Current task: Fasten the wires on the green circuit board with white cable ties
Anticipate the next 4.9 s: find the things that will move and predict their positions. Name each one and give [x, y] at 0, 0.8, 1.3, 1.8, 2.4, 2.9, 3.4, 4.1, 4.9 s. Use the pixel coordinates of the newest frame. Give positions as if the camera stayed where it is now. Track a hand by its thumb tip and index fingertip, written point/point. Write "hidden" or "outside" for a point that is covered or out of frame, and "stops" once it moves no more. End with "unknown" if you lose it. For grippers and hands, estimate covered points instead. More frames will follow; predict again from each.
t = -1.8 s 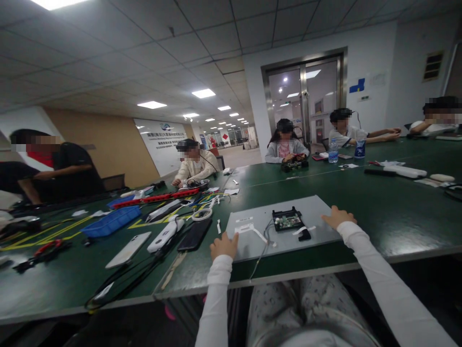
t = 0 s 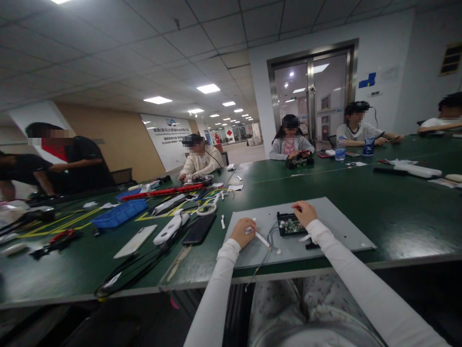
long white cable tie: [261, 237] [273, 217] [269, 224] [268, 229] [268, 232] stops
left hand: [253, 232]/[257, 232] [263, 220]/[264, 219] [265, 224]/[266, 218] [262, 225]/[262, 219] [260, 225]/[262, 221] [259, 225]/[263, 222] [260, 228]/[263, 226] [262, 229]/[264, 228] [264, 229]/[265, 227]
right hand: [298, 210]/[292, 209] [287, 222]/[280, 206] [284, 224]/[281, 225] [282, 235]/[278, 236] [281, 238]/[278, 238] [281, 240]/[279, 239] [281, 241]/[279, 240] stops

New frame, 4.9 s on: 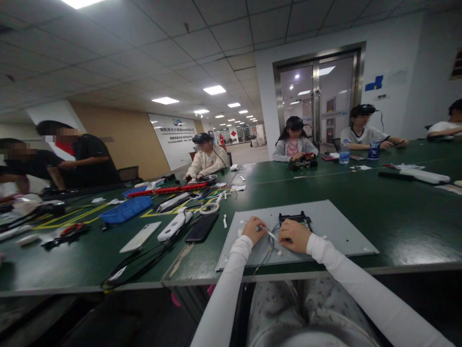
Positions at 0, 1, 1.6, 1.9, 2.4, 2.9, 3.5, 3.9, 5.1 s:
left hand: [265, 230]/[266, 228] [263, 227]/[261, 223] [260, 223]/[262, 221] [273, 233]/[272, 224] [273, 236]/[273, 224] [274, 237]/[274, 224] [276, 239]/[275, 224] stops
right hand: [281, 244]/[281, 244] [282, 244]/[281, 244] [282, 244]/[281, 244] [282, 244]/[281, 244] [282, 244]/[281, 244] [282, 245]/[282, 244] [283, 245]/[281, 244] [285, 242]/[280, 245] [287, 247]/[288, 250]

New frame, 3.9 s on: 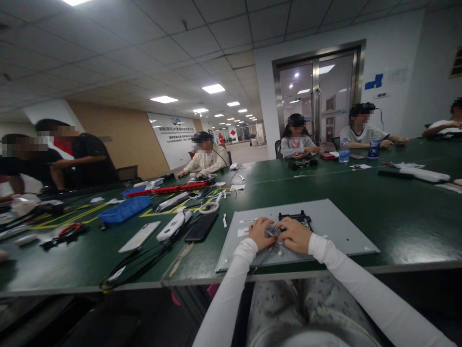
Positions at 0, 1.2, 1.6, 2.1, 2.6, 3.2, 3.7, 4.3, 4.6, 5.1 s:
short white cable tie: [224, 221] [224, 221] [224, 221] [224, 221] [223, 218] [227, 215] [226, 216] [241, 205] [253, 199] [259, 201]
left hand: [276, 239]/[274, 223] [276, 240]/[274, 224] [273, 234]/[272, 223] [258, 225]/[251, 217] [239, 219]/[231, 222] [237, 220]/[231, 222] [236, 220]/[229, 219] [248, 216]/[243, 205] [258, 215]/[253, 202] [261, 216]/[257, 204]
right hand: [285, 241]/[280, 244] [287, 246]/[289, 249] [287, 247]/[287, 250] [287, 245]/[281, 245] [286, 245]/[280, 243] [286, 243]/[281, 244] [286, 243]/[282, 244] [285, 237]/[281, 240] [300, 217]/[296, 216] [315, 209]/[318, 203]

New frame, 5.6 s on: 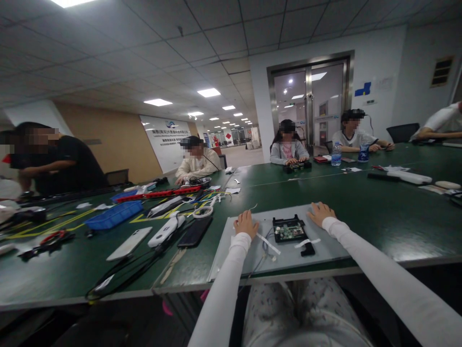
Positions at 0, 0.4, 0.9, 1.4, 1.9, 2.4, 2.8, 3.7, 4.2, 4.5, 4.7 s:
short white cable tie: [253, 207] [258, 205] [270, 208] [276, 211] [276, 218] [275, 220] stops
left hand: [257, 222]/[251, 211] [259, 220]/[255, 208] [269, 224]/[272, 209] [270, 225]/[275, 217] [265, 222]/[269, 215] [266, 229]/[271, 226] stops
right hand: [309, 213]/[313, 204] [304, 212]/[304, 206] [277, 207]/[275, 205] [283, 211]/[283, 209] [283, 215]/[282, 214] [283, 217]/[281, 215] [283, 216]/[281, 215] [282, 217]/[279, 219] stops

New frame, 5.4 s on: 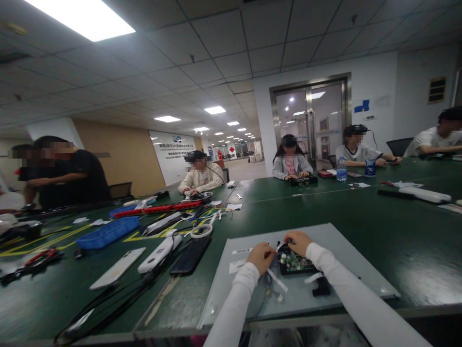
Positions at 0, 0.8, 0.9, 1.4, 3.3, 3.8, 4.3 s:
left hand: [272, 254]/[277, 254] [270, 256]/[279, 254] [270, 255]/[279, 254] [236, 242]/[233, 237] [186, 266]/[183, 259] [192, 248]/[183, 251] [210, 250]/[193, 249]

